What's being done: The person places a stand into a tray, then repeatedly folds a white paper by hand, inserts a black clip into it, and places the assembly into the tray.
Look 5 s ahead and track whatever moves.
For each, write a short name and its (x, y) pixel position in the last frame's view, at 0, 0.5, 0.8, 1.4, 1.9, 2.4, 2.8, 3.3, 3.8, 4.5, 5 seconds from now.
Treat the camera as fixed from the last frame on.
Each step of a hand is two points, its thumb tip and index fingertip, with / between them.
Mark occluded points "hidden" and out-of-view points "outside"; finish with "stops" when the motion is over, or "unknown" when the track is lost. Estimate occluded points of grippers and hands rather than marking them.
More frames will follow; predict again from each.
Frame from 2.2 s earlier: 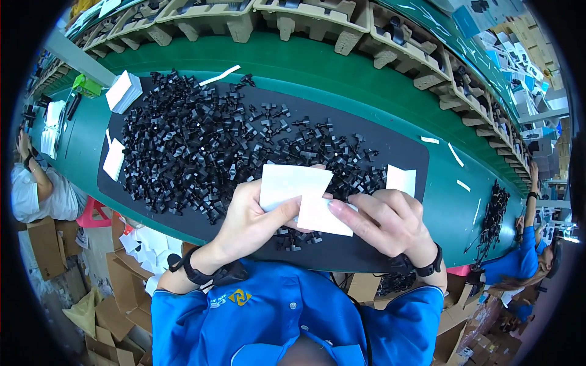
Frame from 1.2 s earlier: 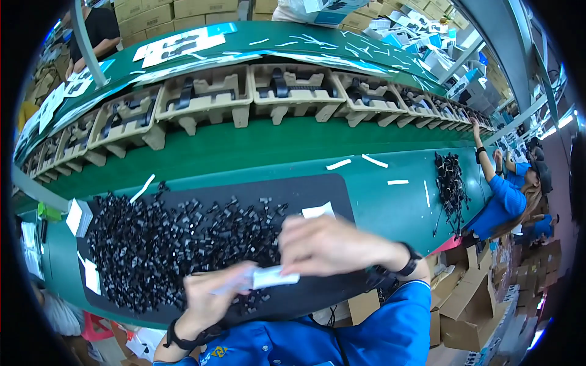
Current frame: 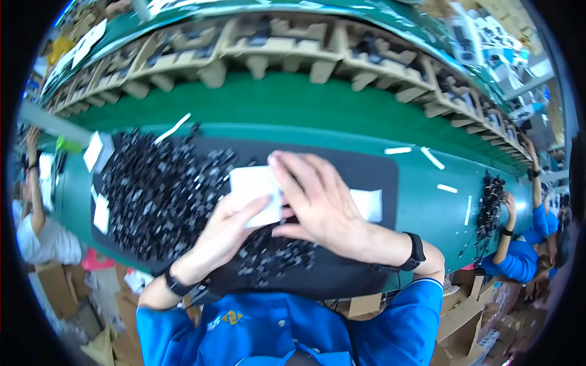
stack of white paper sleeves: (255, 194) (250, 244) (251, 258) (224, 241) (246, 257) (251, 266) (212, 249) (237, 241) (243, 257) (200, 192) (197, 200)
white paper sleeve: hidden hidden (245, 276) (246, 248) (265, 263) (275, 269) (258, 259) (272, 267) (280, 264) (453, 85) (451, 91)
small black clip: hidden hidden hidden (313, 186) (259, 274) hidden hidden hidden hidden hidden hidden
left hand: (261, 196)/(272, 185) (257, 250)/(272, 242) (266, 277)/(271, 255) (264, 261)/(262, 231) (274, 270)/(278, 241) (267, 280)/(272, 229) (249, 270)/(211, 198) (255, 260)/(242, 205) (273, 272)/(256, 216) (206, 186)/(211, 176) (205, 197)/(214, 186)
right hand: (285, 233)/(276, 170) (273, 254)/(259, 234) (268, 287)/(261, 282) (317, 189)/(326, 178) (274, 279)/(266, 266) (292, 289)/(277, 274) (280, 283)/(271, 256) (303, 265)/(279, 260) (300, 274)/(292, 257) (457, 85)/(461, 88) (448, 90)/(453, 83)

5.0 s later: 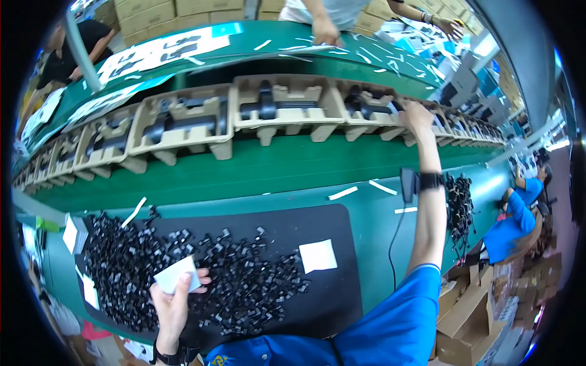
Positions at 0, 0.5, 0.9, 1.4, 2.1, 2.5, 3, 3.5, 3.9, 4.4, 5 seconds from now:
stack of white paper sleeves: (177, 275) (207, 279) (99, 277) (113, 285) (169, 294) (201, 264) (169, 268) (132, 266) (130, 267) (148, 264) (171, 290)
white paper sleeve: (318, 256) (318, 256) (318, 256) (318, 256) (300, 250) (261, 262) (193, 285) (225, 108) hidden hidden hidden
left hand: (183, 272)/(188, 260) (218, 284)/(225, 267) (105, 283)/(115, 266) (116, 286)/(126, 267) (178, 299)/(187, 278) (222, 282)/(223, 255) (186, 278)/(189, 254) (142, 268)/(146, 248) (139, 269)/(143, 251) (146, 265)/(159, 248) (182, 296)/(194, 282)
right hand: (392, 111)/(397, 103) (234, 304)/(198, 268) (223, 313)/(186, 290) (220, 295)/(199, 278) (315, 241)/(319, 238) (274, 253)/(283, 245) (213, 288)/(206, 276) (243, 100)/(243, 92) (254, 97)/(256, 95) (175, 284)/(126, 251) (176, 302)/(158, 291)

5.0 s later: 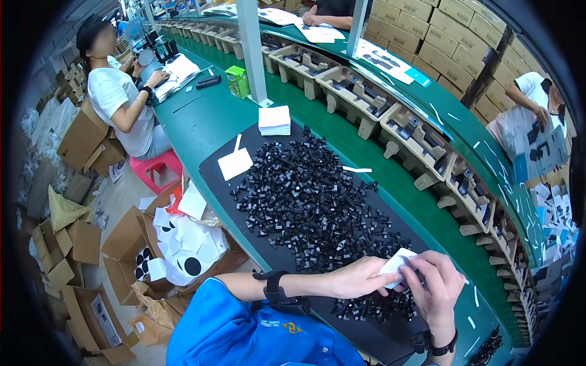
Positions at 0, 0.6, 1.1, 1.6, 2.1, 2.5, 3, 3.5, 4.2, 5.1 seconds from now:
stack of white paper sleeves: (397, 265) (360, 238) (379, 266) (373, 285) (371, 255) (392, 258) (393, 247) (400, 233) (250, 124) (229, 113)
white paper sleeve: hidden (358, 251) (374, 273) (389, 293) (395, 269) (409, 285) (406, 275) (412, 256) hidden hidden
small black clip: hidden (436, 256) (421, 260) hidden hidden hidden hidden hidden hidden hidden
left hand: (397, 276)/(405, 274) (367, 283)/(373, 265) (380, 290)/(387, 272) (374, 300)/(399, 284) (385, 274)/(398, 233) (400, 275)/(407, 251) (400, 270)/(403, 258) (402, 241)/(402, 235) (259, 124)/(271, 119) (232, 118)/(232, 114)
right hand: (402, 277)/(413, 259) (436, 279)/(439, 267) (422, 272)/(423, 263) (397, 312)/(400, 295) (402, 293)/(407, 279) (412, 293)/(419, 280) (416, 286)/(419, 269) (427, 251)/(428, 251) (465, 183)/(469, 183) (468, 179)/(475, 181)

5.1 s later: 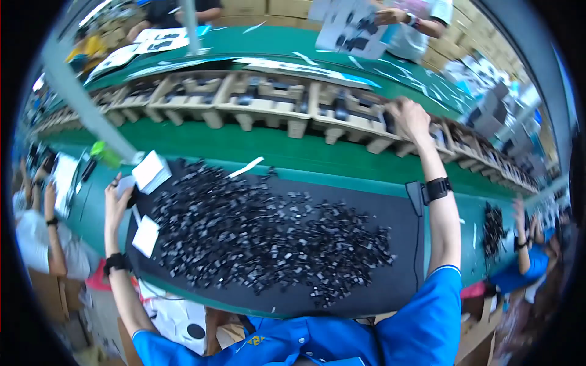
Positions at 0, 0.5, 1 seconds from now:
stack of white paper sleeves: (125, 186) (74, 179) (407, 185)
black stand with round base: (132, 197) (123, 158) (452, 168)
left hand: (131, 189)/(128, 184) (81, 175)/(82, 154) (419, 187)/(411, 173)
right hand: (390, 111)/(398, 108) (293, 215)/(295, 171) (445, 188)/(462, 169)

